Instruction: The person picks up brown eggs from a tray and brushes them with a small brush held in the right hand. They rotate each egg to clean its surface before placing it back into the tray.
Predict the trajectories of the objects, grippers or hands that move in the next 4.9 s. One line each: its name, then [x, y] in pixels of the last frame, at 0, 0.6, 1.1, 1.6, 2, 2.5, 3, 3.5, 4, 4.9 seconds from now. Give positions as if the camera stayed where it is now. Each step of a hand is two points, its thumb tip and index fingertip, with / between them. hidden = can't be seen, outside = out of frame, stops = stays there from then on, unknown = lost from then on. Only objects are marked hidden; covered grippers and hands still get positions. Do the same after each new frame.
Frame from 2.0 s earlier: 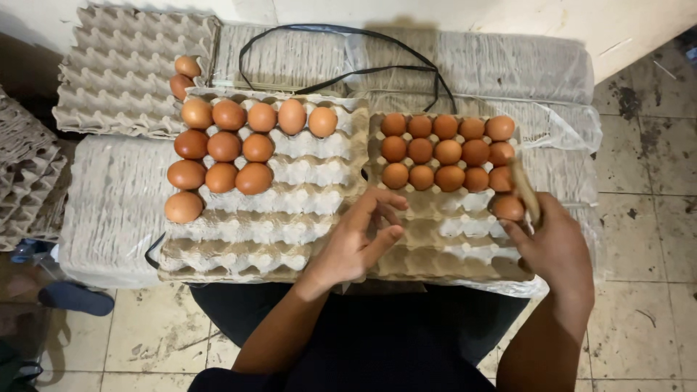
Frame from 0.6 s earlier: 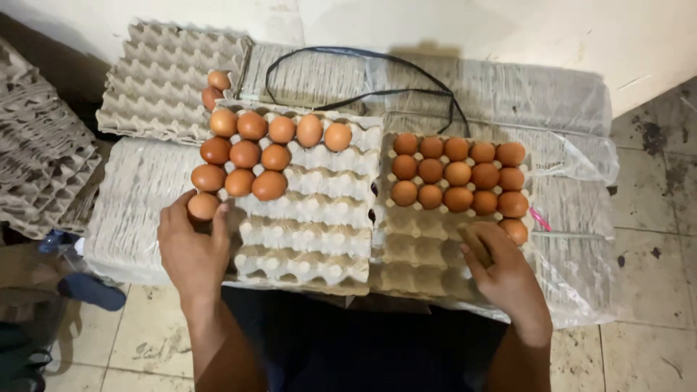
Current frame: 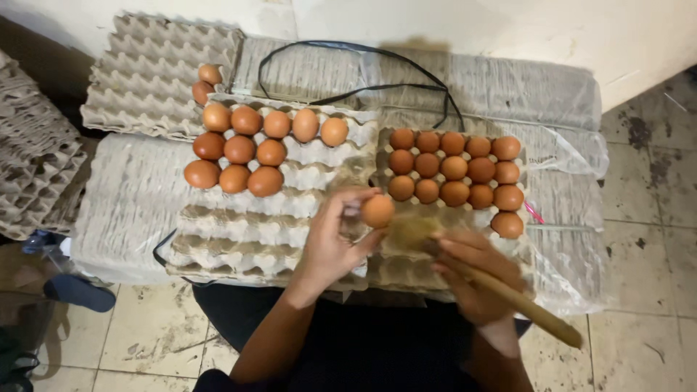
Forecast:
wooden-handled brush: [479, 279] [441, 275] [437, 259] [450, 260] [452, 265] [450, 252] [442, 265] [456, 244] [452, 254] [454, 269]
left hand: [387, 234]/[370, 194] [380, 229]/[384, 191] [372, 231]/[382, 189] [375, 229]/[380, 194] [370, 232]/[381, 194] [373, 231]/[377, 186] [369, 231]/[381, 189] [374, 233]/[383, 194] stops
right hand: [433, 264]/[441, 245] [396, 256]/[394, 242] [405, 245]/[408, 234] [403, 232]/[413, 219] [399, 242]/[400, 230] [412, 223]/[409, 214] [401, 237]/[400, 226] [411, 217]/[418, 214] [409, 230]/[410, 232] [402, 245]/[403, 238]

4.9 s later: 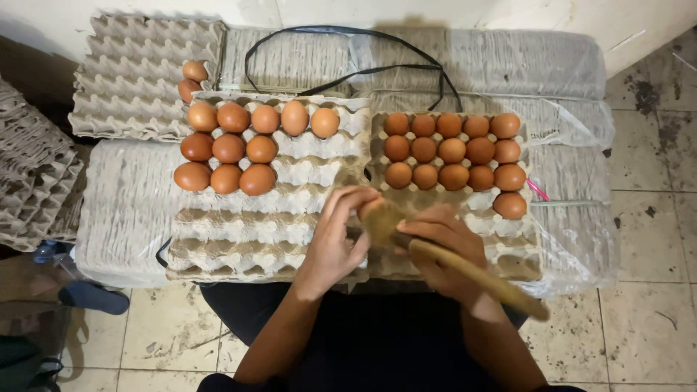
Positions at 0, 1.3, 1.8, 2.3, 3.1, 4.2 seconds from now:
wooden-handled brush: [452, 260] [461, 263] [462, 252] [453, 270] [427, 232] [492, 197]
brown egg: [375, 213] [380, 216] [382, 216] [384, 216] [388, 219] [481, 203]
left hand: [372, 228]/[374, 191] [382, 227]/[376, 209] [391, 232]/[377, 199] [383, 229]/[386, 202] [391, 232]/[384, 200] [393, 231]/[392, 196]
right hand: [398, 238]/[399, 231] [400, 247]/[404, 233] [415, 225]/[413, 219] [403, 250]/[401, 237] [379, 236]/[397, 198] [480, 223]/[499, 209]

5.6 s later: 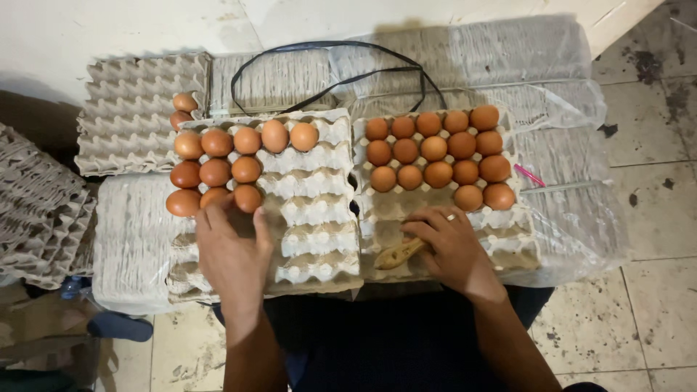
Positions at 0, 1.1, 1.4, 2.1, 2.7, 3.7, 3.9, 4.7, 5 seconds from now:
wooden-handled brush: [403, 252] [461, 221] [495, 231] [446, 267] [449, 263] [451, 252] [444, 252] [450, 253] [450, 253]
brown egg: [247, 198] [293, 217] [360, 206] [368, 212] [367, 212] [351, 203] [359, 207] [364, 215] [364, 215]
left hand: [265, 213]/[231, 201] [277, 226]/[289, 199] [365, 217]/[356, 184] [371, 232]/[374, 191] [372, 226]/[373, 189] [337, 203]/[349, 178] [339, 204]/[367, 182] [349, 217]/[367, 190] [347, 212]/[368, 188]
right hand: [421, 247]/[405, 231] [446, 215]/[450, 216] [440, 217]/[452, 211] [396, 255]/[393, 235] [398, 249]/[389, 233] [413, 238]/[435, 226] [400, 242]/[414, 223] [405, 235]/[410, 219] [408, 242]/[409, 220]

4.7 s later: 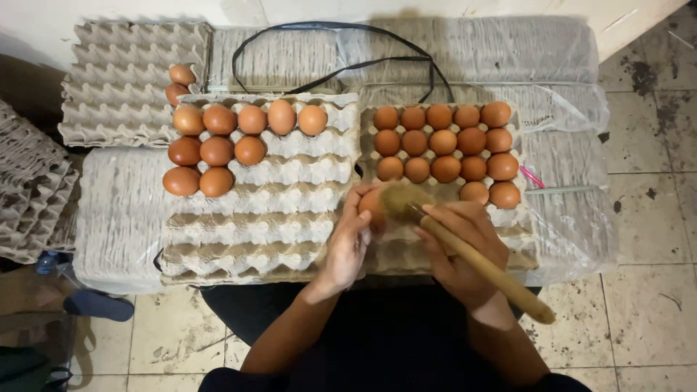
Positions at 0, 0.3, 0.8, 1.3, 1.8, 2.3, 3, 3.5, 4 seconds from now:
wooden-handled brush: [463, 249] [462, 249] [486, 224] [462, 235] [460, 253] [457, 249] [490, 229] [475, 202] [445, 184]
brown egg: [375, 206] [375, 205] [371, 198] [371, 201] [375, 205] [374, 205] [390, 218] [444, 198] [443, 194]
left hand: [360, 207]/[378, 180] [358, 201]/[379, 178] [362, 202]/[368, 175] [370, 212]/[374, 173] [358, 205]/[385, 183] [364, 209]/[377, 183] [402, 243]/[391, 192] [385, 227]/[373, 179] [372, 218]/[360, 178]
right hand: [417, 228]/[424, 212] [420, 236]/[421, 213] [464, 212]/[462, 210] [418, 227]/[431, 208] [411, 237]/[418, 220] [411, 229]/[416, 214] [457, 221]/[447, 219] [422, 216]/[462, 189] [440, 214]/[458, 190]

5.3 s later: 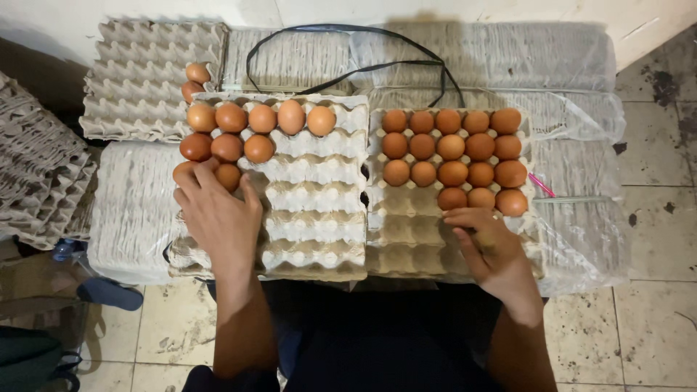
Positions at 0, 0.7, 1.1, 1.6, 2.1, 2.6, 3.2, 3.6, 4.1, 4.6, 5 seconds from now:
wooden-handled brush: [482, 242] [479, 238] [528, 245] [464, 248] [456, 246] [439, 253] [439, 254] [437, 261] [443, 249] [469, 236] [446, 255]
brown egg: [227, 176] [327, 201] [361, 193] [377, 203] [372, 201] [364, 203] [368, 201] [371, 201] [368, 201] [386, 205] [392, 202]
left hand: [249, 181]/[213, 170] [299, 190]/[334, 178] [360, 204]/[366, 173] [379, 211]/[384, 176] [368, 194]/[391, 172] [351, 200]/[375, 180] [347, 193]/[375, 179] [354, 197]/[377, 179] [363, 212]/[378, 180] [392, 220]/[390, 180] [388, 221]/[392, 174]
right hand: [455, 229]/[444, 222] [451, 229]/[449, 216] [485, 240]/[495, 240] [420, 229]/[426, 202] [404, 228]/[411, 212] [385, 240]/[397, 236] [392, 233]/[398, 216] [385, 244]/[389, 222] [400, 227]/[405, 209] [419, 208]/[430, 197] [415, 234]/[410, 227]

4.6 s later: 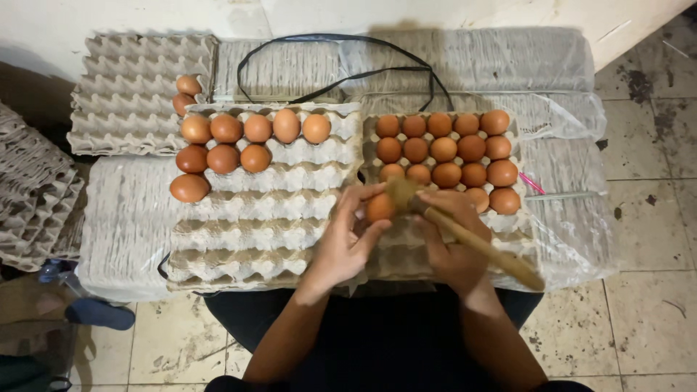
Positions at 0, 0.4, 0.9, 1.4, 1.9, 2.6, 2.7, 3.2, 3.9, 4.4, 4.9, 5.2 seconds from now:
wooden-handled brush: [463, 235] [442, 256] [440, 233] [508, 215] [439, 214] [427, 199] [423, 198] [462, 216] [425, 240] [425, 239] [436, 237] [483, 249]
brown egg: [380, 209] [386, 206] [386, 211] [395, 223] [395, 223] [419, 204] stops
brown egg: [190, 188] [190, 188] [190, 188] [190, 188] [190, 188] [190, 188] [190, 188] [190, 188] [192, 187] [326, 198] [374, 195] [374, 193]
left hand: [387, 223]/[382, 185] [383, 225]/[385, 179] [381, 224]/[389, 187] [404, 243]/[391, 192] [397, 239]/[382, 190] [390, 232]/[383, 195] [389, 233]/[383, 197] [383, 239]/[378, 209] [205, 190]/[177, 175] [341, 207]/[316, 171] [393, 210]/[369, 179] [389, 208]/[373, 176]
right hand: [413, 210]/[422, 199] [410, 236]/[405, 229] [417, 217]/[414, 208] [453, 209]/[459, 197] [390, 242]/[399, 203] [418, 218]/[432, 195] [418, 218]/[431, 196] [435, 205]/[436, 200] [433, 248]/[417, 227] [427, 241]/[411, 226] [433, 231]/[423, 219] [454, 230]/[463, 204]

